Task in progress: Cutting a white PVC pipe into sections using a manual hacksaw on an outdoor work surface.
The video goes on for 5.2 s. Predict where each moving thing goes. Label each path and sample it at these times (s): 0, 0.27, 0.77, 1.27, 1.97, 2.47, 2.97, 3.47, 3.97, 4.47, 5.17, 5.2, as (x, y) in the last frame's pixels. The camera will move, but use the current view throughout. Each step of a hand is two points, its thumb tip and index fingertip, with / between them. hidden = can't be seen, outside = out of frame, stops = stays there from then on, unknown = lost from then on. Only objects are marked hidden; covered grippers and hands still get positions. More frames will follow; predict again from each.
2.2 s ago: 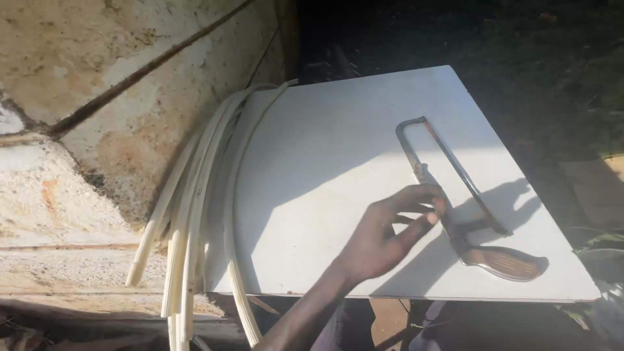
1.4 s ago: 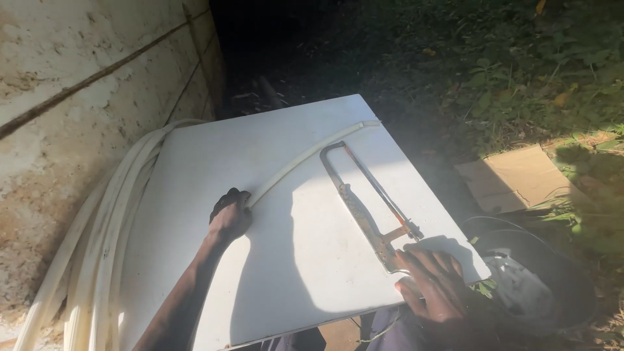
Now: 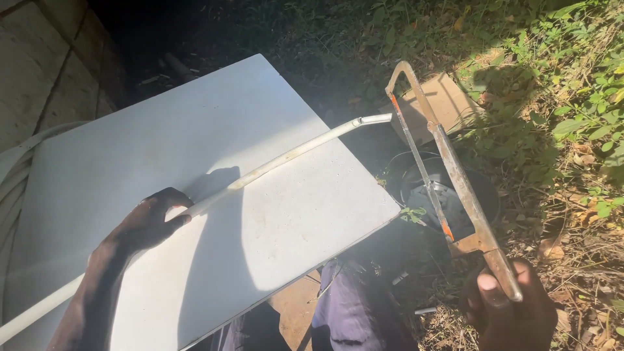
rusty metal hacksaw: (453, 180) (416, 180) hidden hidden (374, 156) (357, 166) (348, 166) (325, 179) (320, 184) stops
long white PVC pipe: (195, 209) (210, 210) (221, 200) (239, 198) (223, 226) (219, 222) (214, 221) (213, 221) (214, 220) (218, 218) (212, 224) (211, 222)
left hand: (188, 213)/(193, 209) (252, 195)/(249, 174) (280, 163)/(285, 153) (327, 160)/(327, 148) (323, 190)/(329, 170) (330, 190)/(342, 177) (367, 168)/(352, 183) (367, 168)/(363, 162) (366, 170)/(364, 161) (364, 171)/(364, 161) (360, 168)/(358, 163) (361, 168)/(358, 163)

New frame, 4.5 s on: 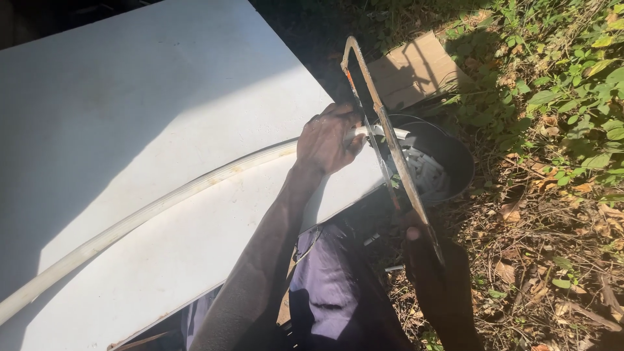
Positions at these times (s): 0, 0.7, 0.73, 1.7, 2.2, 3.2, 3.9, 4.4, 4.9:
rusty metal hacksaw: (392, 148) (388, 144) (389, 144) (392, 143) (389, 123) (416, 147) (422, 135) (421, 139) (422, 148)
long white PVC pipe: (198, 185) (193, 190) (192, 187) (195, 175) (208, 168) (218, 192) (222, 181) stops
left hand: (359, 134)/(358, 123) (355, 130)/(352, 125) (356, 130)/(352, 125) (363, 125)/(357, 120) (368, 125)/(359, 123) (389, 154)/(380, 152) (381, 163)/(372, 169) (391, 157)/(376, 171) (393, 156)/(374, 163)
right hand: (409, 224)/(394, 240) (406, 222)/(402, 245) (408, 223)/(403, 248) (407, 221)/(415, 264) (407, 200)/(400, 231) (432, 228)/(429, 271) (429, 216)/(430, 260) (426, 228)/(425, 269) (431, 234)/(423, 268)

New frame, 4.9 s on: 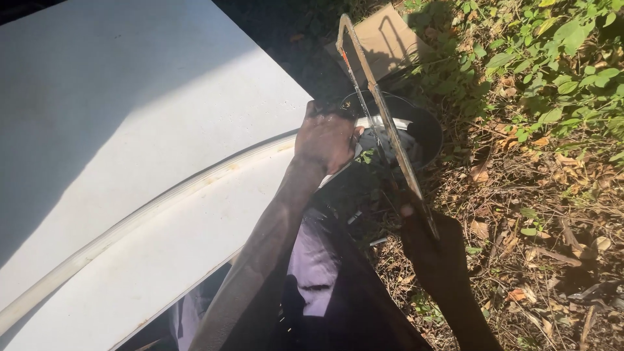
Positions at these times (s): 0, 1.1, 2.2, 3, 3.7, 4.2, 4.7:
rusty metal hacksaw: (387, 127) (379, 93) (373, 89) (396, 173) (386, 130) (380, 127) (377, 129)
long white PVC pipe: (195, 183) (195, 187) (197, 187) (199, 196) (204, 187) (203, 186) (209, 180)
right hand: (405, 210)/(401, 244) (391, 179)/(387, 200) (389, 176)/(390, 207) (412, 249)/(416, 286) (403, 213)/(404, 239) (396, 210)/(410, 251) (395, 214)/(398, 242)

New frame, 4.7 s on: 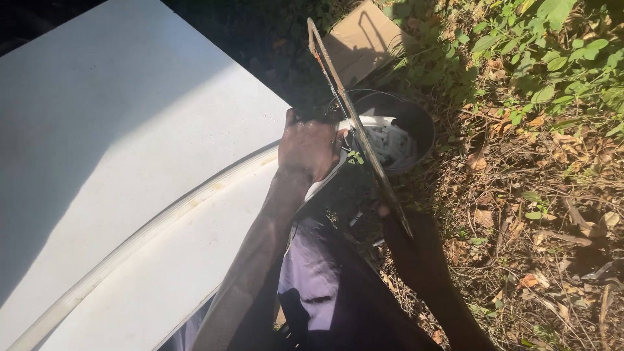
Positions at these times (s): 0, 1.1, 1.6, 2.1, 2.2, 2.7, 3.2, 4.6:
rusty metal hacksaw: (357, 129) (350, 115) (347, 112) (352, 155) (356, 156) (366, 171) (367, 158) (353, 113)
left hand: (342, 134)/(324, 163) (342, 129)/(325, 151) (342, 131)/(324, 153) (341, 130)/(320, 151) (338, 130)/(322, 144) (339, 130)/(330, 125) stops
right hand: (385, 215)/(392, 243) (374, 208)/(389, 239) (371, 205)/(380, 234) (375, 252)/(383, 282) (378, 253)/(382, 283) (392, 266)/(397, 301) (380, 236)/(379, 261) (379, 202)/(377, 186)

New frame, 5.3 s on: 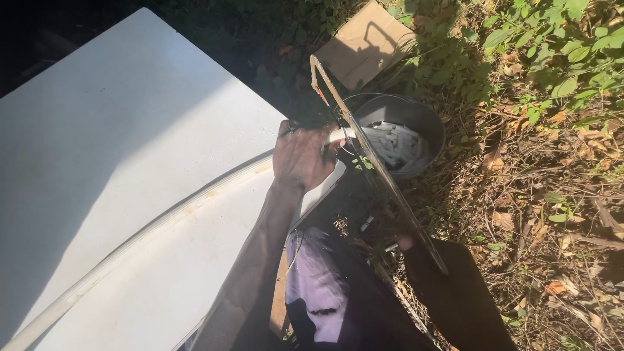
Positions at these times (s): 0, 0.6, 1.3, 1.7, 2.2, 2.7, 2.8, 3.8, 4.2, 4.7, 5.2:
rusty metal hacksaw: (372, 161) (398, 136) (408, 123) (361, 136) (390, 146) (387, 133) (390, 132) (336, 70) (362, 92) (433, 200) (414, 123)
long white PVC pipe: (189, 207) (193, 203) (202, 202) (198, 203) (188, 205) (188, 207) (186, 209) (181, 212) (192, 221) (191, 211) (180, 222)
left hand: (338, 140)/(337, 130) (340, 138)/(333, 132) (333, 139)/(340, 126) (334, 140)/(330, 133) (336, 133)/(334, 128) (338, 137)/(336, 124) (337, 134)/(335, 122) (335, 138)/(331, 131) (331, 135)/(322, 144) (327, 143)/(326, 124) (323, 144)/(322, 120)
right hand: (395, 226)/(421, 278) (427, 214)/(442, 262) (430, 215)/(439, 261) (391, 205)/(400, 245) (423, 216)/(399, 238) (431, 188)/(399, 213) (436, 179)/(401, 208) (345, 143)/(346, 131) (364, 179)/(367, 174) (436, 270)/(428, 279) (406, 203)/(413, 206)

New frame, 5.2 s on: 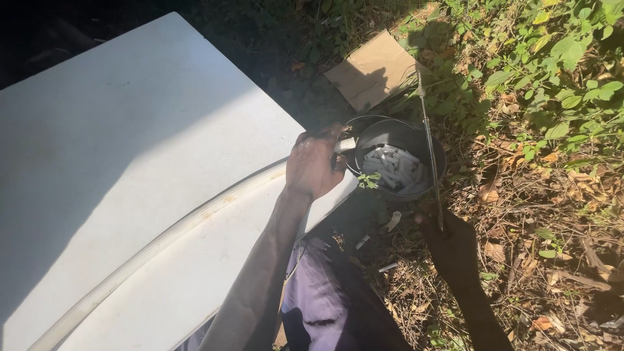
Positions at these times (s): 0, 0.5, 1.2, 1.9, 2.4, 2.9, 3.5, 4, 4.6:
rusty metal hacksaw: (429, 146) (408, 138) (381, 143) (360, 152) (358, 154) (361, 159) (371, 162) (361, 142) (355, 119)
long white PVC pipe: (195, 217) (182, 235) (182, 220) (191, 213) stops
left hand: (340, 157)/(341, 135) (304, 157)/(302, 146) (339, 163)/(340, 159) (345, 154)/(333, 170) (348, 156)/(335, 169) (346, 155)/(335, 165) (346, 152)/(333, 161) (347, 151)/(335, 160) (353, 155)/(341, 163)
right hand: (415, 221)/(421, 225) (410, 222)/(400, 214) (415, 217)/(396, 228) (386, 234)/(392, 273) (382, 234)/(397, 279) (381, 236)/(396, 285) (390, 235)/(394, 274) (396, 223)/(398, 243) (389, 213)/(392, 205)

